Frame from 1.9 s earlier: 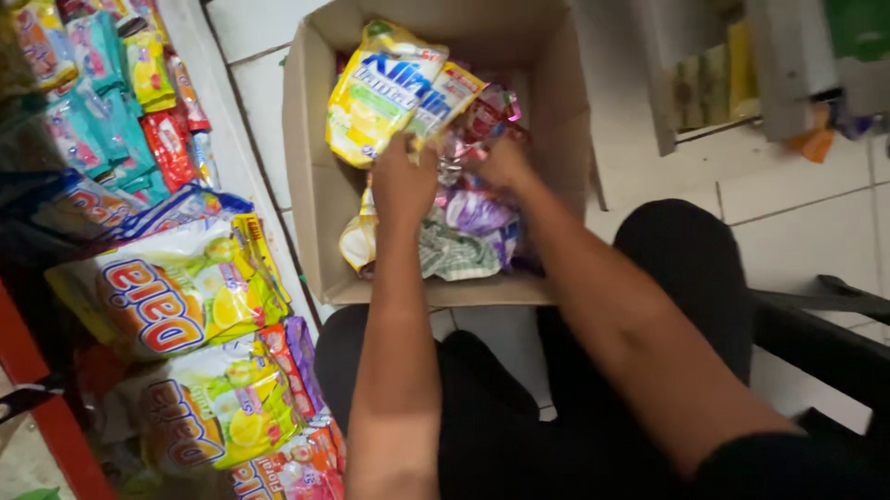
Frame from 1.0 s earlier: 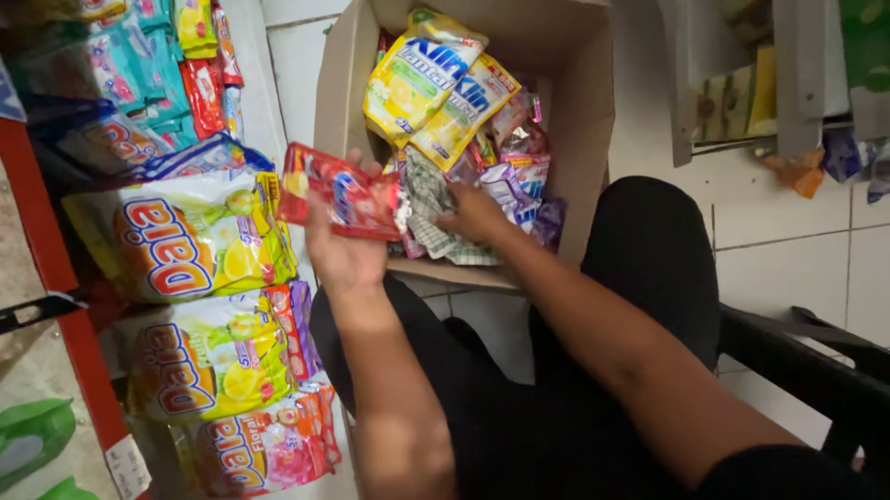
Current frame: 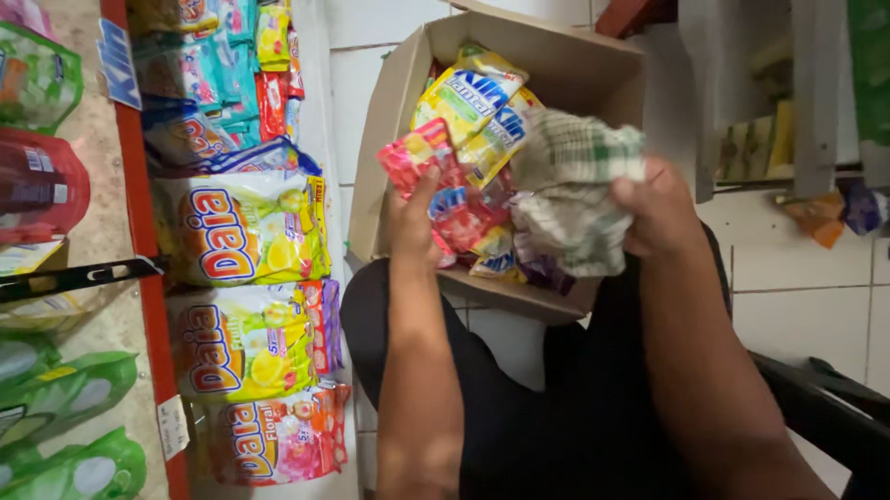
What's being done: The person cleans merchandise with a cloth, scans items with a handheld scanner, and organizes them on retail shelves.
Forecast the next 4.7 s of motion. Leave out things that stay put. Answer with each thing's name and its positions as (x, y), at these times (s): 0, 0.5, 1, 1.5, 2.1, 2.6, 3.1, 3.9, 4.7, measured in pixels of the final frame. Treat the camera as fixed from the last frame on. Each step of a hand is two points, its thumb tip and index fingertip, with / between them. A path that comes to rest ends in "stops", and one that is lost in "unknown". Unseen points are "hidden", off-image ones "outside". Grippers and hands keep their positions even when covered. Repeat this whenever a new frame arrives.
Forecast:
red Klin pouch: (438, 187) (458, 176) (454, 175) (447, 196) (496, 191) (466, 212) (410, 162) (435, 137) (414, 191)
green and white checked cloth: (577, 192) (525, 161) (532, 211) (512, 240) (540, 215) (512, 156) (480, 166) (477, 173) (530, 254)
left hand: (436, 170)/(439, 149) (448, 184)/(483, 152) (407, 190)/(457, 153) (391, 192)/(455, 148) (479, 178)/(493, 164) (423, 174)/(460, 147) (383, 190)/(423, 147) (381, 157)/(426, 115) (357, 179)/(402, 138)
right hand: (602, 180)/(579, 178) (463, 211)/(483, 213) (462, 266)/(471, 254) (465, 271)/(468, 242) (512, 225)/(502, 233) (467, 205)/(467, 175) (409, 213)/(419, 154) (419, 257)/(421, 179) (548, 188)/(557, 163)

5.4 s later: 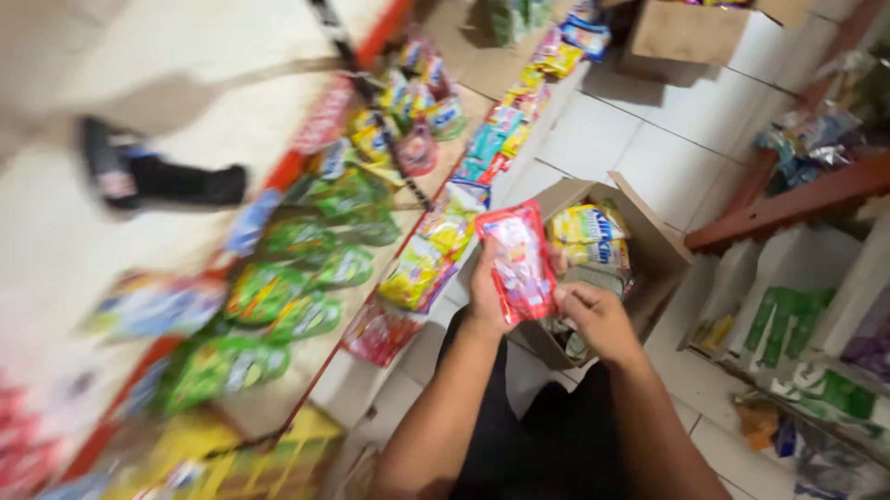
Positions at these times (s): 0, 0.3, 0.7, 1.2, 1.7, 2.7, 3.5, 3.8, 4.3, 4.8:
red Klin pouch: (519, 261) (367, 333) outside outside outside outside outside outside outside outside
black handheld barcode scanner: (156, 172) (156, 172) (146, 165) (251, 468) outside (299, 388) (225, 144) (157, 145) (212, 158) (212, 158)
left hand: (482, 234)/(541, 239) (318, 310)/(394, 280) outside/(76, 454) outside outside outside/(42, 393) outside outside outside outside
right hand: (560, 287)/(549, 291) (394, 223)/(405, 216) (187, 207)/(166, 144) outside outside outside (217, 189)/(193, 137) (70, 208)/(71, 160) outside outside

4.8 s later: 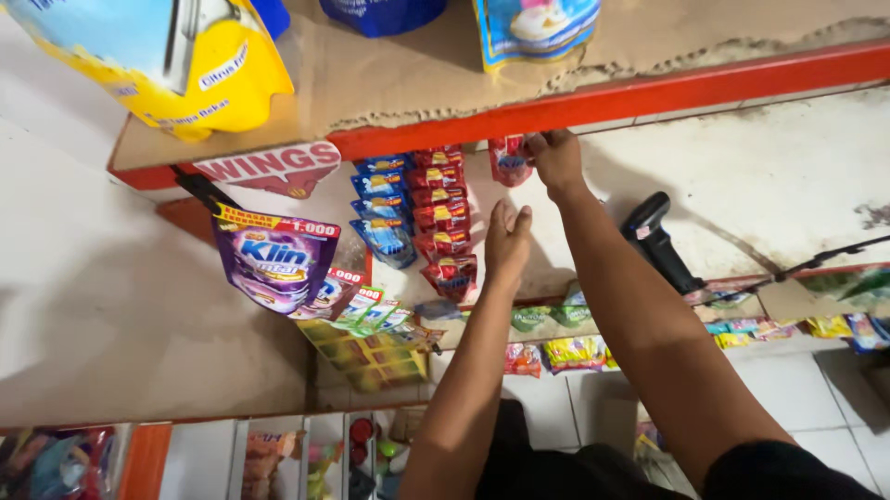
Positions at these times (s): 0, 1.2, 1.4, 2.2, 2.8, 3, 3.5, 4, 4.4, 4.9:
green and white checked cloth: (668, 477) (668, 477) (668, 477) (668, 477) (666, 482) (671, 482) (678, 477) (685, 453) (693, 455) (686, 476)
left hand: (526, 207)/(503, 196) (575, 244)/(571, 231) (667, 332)/(669, 327) outside (698, 484)/(709, 468) (698, 484)/(705, 472) (696, 470)/(697, 470) (692, 439)/(713, 435) (710, 442)/(727, 446) (721, 478)/(734, 483)
right hand: (530, 133)/(526, 133) (598, 241)/(597, 226) (698, 366)/(697, 356) outside (680, 475)/(682, 470) (711, 490)/(703, 484) (689, 494)/(687, 498) (673, 492)/(680, 496) outside outside

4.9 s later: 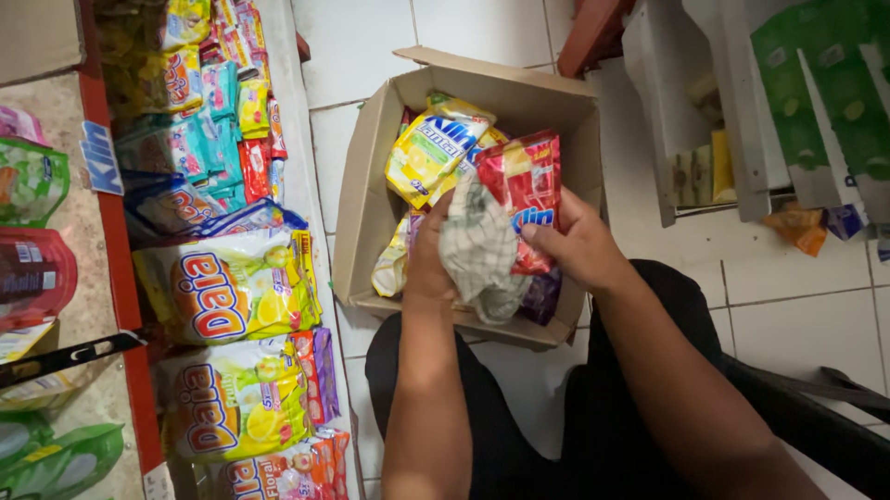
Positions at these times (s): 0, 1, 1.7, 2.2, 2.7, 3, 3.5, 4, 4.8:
red Klin pouch: (524, 199) (467, 214) (478, 201) (521, 293) (502, 246) (499, 202) (520, 176) (521, 211) (533, 236)
green and white checked cloth: (480, 250) (490, 247) (479, 224) (499, 218) (486, 208) (492, 211) (587, 153) (561, 139) (522, 197)
left hand: (468, 217)/(477, 187) (416, 201)/(432, 183) (458, 208)/(484, 181) (489, 224)/(516, 194) (460, 206)/(471, 200) (443, 197)/(440, 179) (486, 197)/(472, 166) (485, 199)/(523, 176) (543, 249)/(541, 209)
right hand: (524, 230)/(518, 188) (545, 216)/(542, 214) (486, 266)/(481, 196) (488, 239)/(485, 173) (536, 200)/(509, 203) (518, 230)/(512, 210) (527, 211)/(534, 176) (499, 227)/(501, 196) (556, 155)/(544, 186)

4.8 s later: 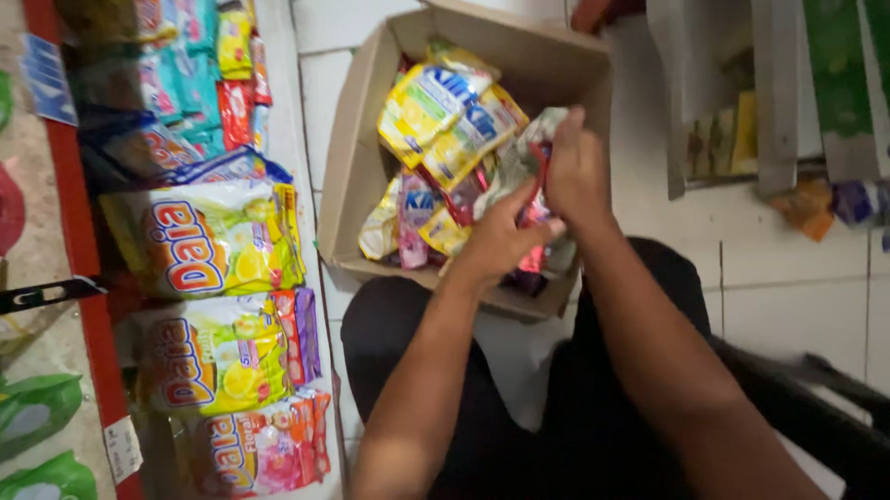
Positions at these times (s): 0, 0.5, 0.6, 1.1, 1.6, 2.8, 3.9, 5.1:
red Klin pouch: (535, 208) (504, 168) (489, 165) (425, 163) (435, 190) hidden hidden hidden
green and white checked cloth: (526, 167) (540, 184) (521, 189) (483, 197) (517, 218) stops
left hand: (545, 223)/(546, 180) (492, 161)/(479, 139) (479, 162)/(478, 136) (385, 154)/(426, 123) (411, 183)/(402, 159) unknown
right hand: (567, 121)/(550, 156) (542, 164)/(515, 160) (518, 188)/(504, 180) (450, 276)/(440, 245) (522, 202)/(513, 184) unknown

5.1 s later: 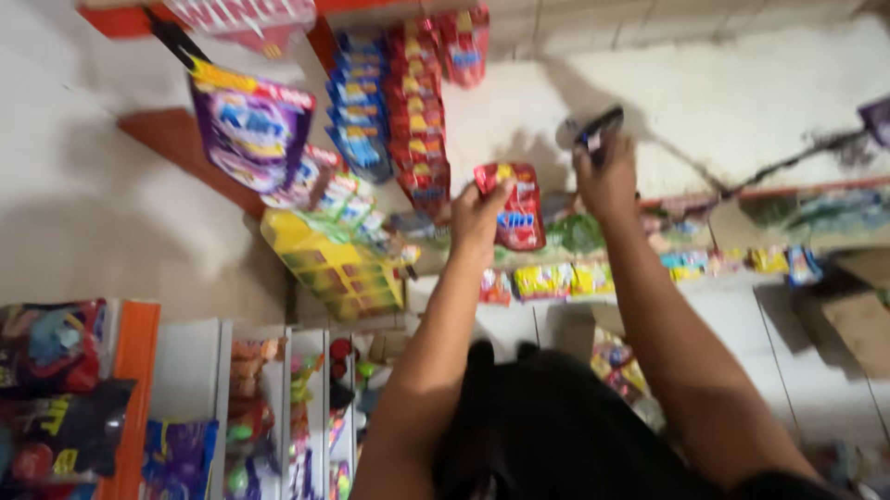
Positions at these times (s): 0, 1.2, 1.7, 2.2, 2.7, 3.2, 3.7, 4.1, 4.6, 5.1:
red Klin pouch: (510, 207) (471, 65) (464, 66) (464, 66) (464, 66) hidden hidden hidden hidden hidden
green and white checked cloth: (613, 407) (613, 407) (613, 407) (613, 407) (613, 407) (613, 407) (619, 410) (610, 401) (597, 423) (597, 424)
left hand: (508, 180)/(507, 176) (503, 161)/(482, 149) (498, 159)/(486, 150) (624, 247)/(623, 251) (679, 420)/(665, 420) (643, 409)/(629, 416) (635, 394)/(632, 387) (630, 380)/(624, 375) (616, 377)/(612, 367) (631, 426)/(640, 417)
right hand: (574, 150)/(596, 130) (490, 44)/(484, 41) (499, 59)/(502, 40) (651, 294)/(643, 291) (685, 495)/(662, 485) (648, 449)/(638, 446) (626, 407)/(630, 420) (600, 405)/(604, 401) (597, 431)/(593, 427) (593, 428)/(590, 425)

